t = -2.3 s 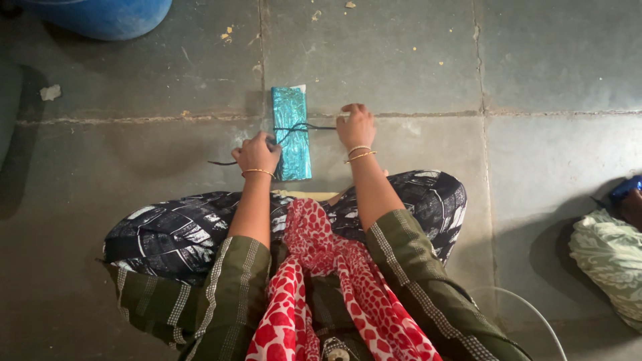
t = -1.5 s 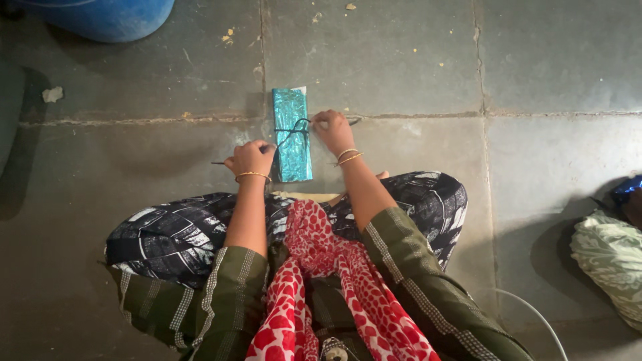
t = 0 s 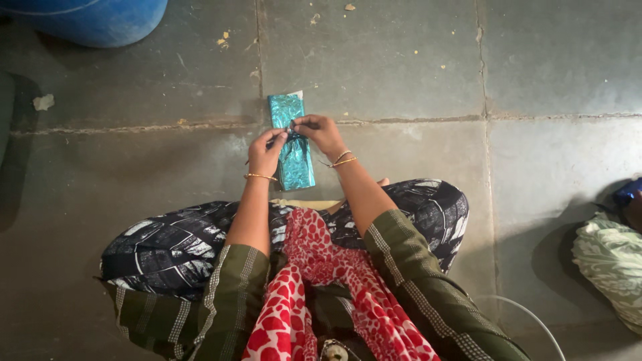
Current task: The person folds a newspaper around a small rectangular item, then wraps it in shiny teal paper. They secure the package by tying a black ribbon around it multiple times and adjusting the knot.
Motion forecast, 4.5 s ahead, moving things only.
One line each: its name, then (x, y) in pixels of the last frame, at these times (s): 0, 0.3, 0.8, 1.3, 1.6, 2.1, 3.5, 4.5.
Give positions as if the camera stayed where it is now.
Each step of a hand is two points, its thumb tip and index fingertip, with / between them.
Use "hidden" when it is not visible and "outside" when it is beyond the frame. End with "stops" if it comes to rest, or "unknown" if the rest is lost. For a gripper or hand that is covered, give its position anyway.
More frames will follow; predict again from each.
right hand: (298, 129)/(295, 123) (298, 130)/(295, 123) (299, 128)/(297, 120) (297, 130)/(296, 124) (297, 131)/(293, 125) (290, 140)/(287, 129) (295, 142)/(293, 137) (290, 143)/(285, 133)

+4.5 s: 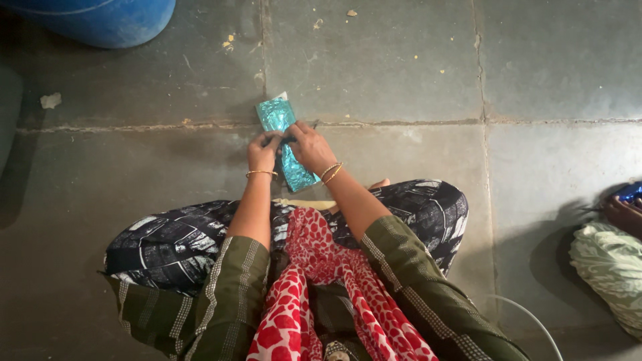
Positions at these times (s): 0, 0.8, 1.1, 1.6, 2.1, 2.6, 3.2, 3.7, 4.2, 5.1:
left hand: (280, 135)/(281, 133) (268, 139)/(255, 129) (269, 135)/(254, 127) (284, 163)/(285, 174) (271, 137)/(271, 126) (276, 139)/(274, 133) (276, 140)/(275, 131) (277, 141)/(274, 135) (276, 140)/(274, 136) (290, 155)/(281, 157)
right hand: (292, 144)/(288, 133) (304, 140)/(306, 129) (313, 142)/(313, 131) (309, 165)/(313, 170) (310, 135)/(307, 126) (304, 139)/(297, 127) (307, 137)/(301, 127) (302, 140)/(300, 134) (305, 135)/(302, 131) (294, 152)/(311, 149)

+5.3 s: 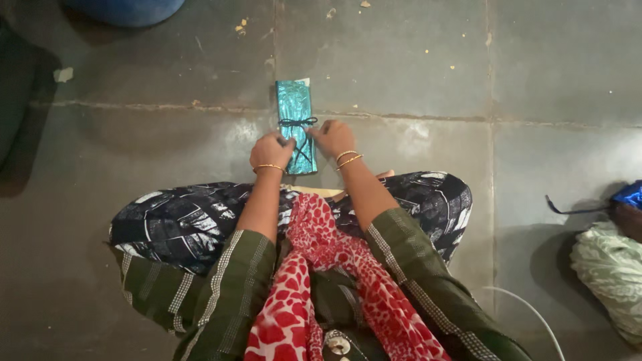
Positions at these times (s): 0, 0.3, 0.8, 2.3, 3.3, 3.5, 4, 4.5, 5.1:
left hand: (293, 141)/(284, 144) (295, 141)/(283, 143) (289, 139)/(280, 144) (285, 140)/(293, 123) (264, 134)/(267, 118) (268, 132)/(272, 118) (279, 130)/(283, 114) (280, 129)/(285, 113) (289, 128)/(285, 119)
right hand: (306, 131)/(323, 137) (306, 138)/(322, 140) (306, 139)/(323, 140) (312, 134)/(302, 124) (341, 115)/(339, 107) (334, 122)/(327, 111) (326, 125)/(314, 117) (313, 124)/(308, 113) (314, 124)/(316, 121)

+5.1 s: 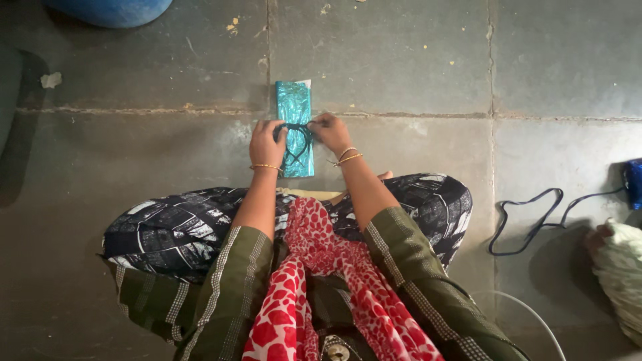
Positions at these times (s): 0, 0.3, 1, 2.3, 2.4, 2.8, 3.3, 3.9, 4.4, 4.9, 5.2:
left hand: (286, 130)/(282, 121) (287, 130)/(282, 118) (285, 129)/(283, 124) (281, 130)/(277, 127) (281, 130)/(276, 127) (285, 131)/(277, 121) (287, 133)/(284, 129) (290, 141)/(283, 138) (282, 148)/(276, 146) (276, 142)/(274, 126) (280, 146)/(285, 120)
right hand: (311, 125)/(313, 123) (313, 129)/(308, 119) (309, 126)/(313, 122) (301, 129)/(298, 127) (301, 130)/(298, 127) (299, 130)/(297, 127) (352, 102)/(352, 96) (316, 138)/(322, 141) (321, 157)/(324, 165) (327, 138)/(326, 130) (325, 127)/(312, 108)

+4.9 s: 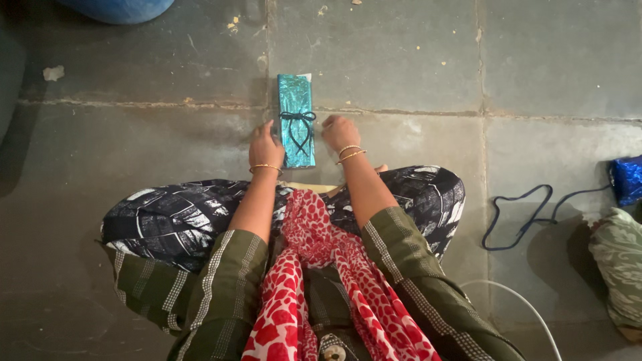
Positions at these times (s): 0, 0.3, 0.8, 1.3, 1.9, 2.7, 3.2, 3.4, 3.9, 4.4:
left hand: (274, 137)/(272, 121) (277, 141)/(283, 115) (283, 121)/(279, 114) (286, 118)/(282, 118) (279, 118)/(277, 113) (280, 133)/(285, 117) (300, 137)/(291, 110) (300, 137)/(290, 113) (286, 125)/(276, 105) (269, 139)/(266, 124)
right hand: (325, 134)/(325, 126) (323, 122)/(311, 103) (302, 121)/(303, 116) (304, 122)/(303, 120) (339, 103)/(339, 95) (323, 121)/(317, 115) (302, 137)/(301, 110) (302, 138)/(300, 111) (314, 122)/(318, 95) (327, 121)/(324, 116)

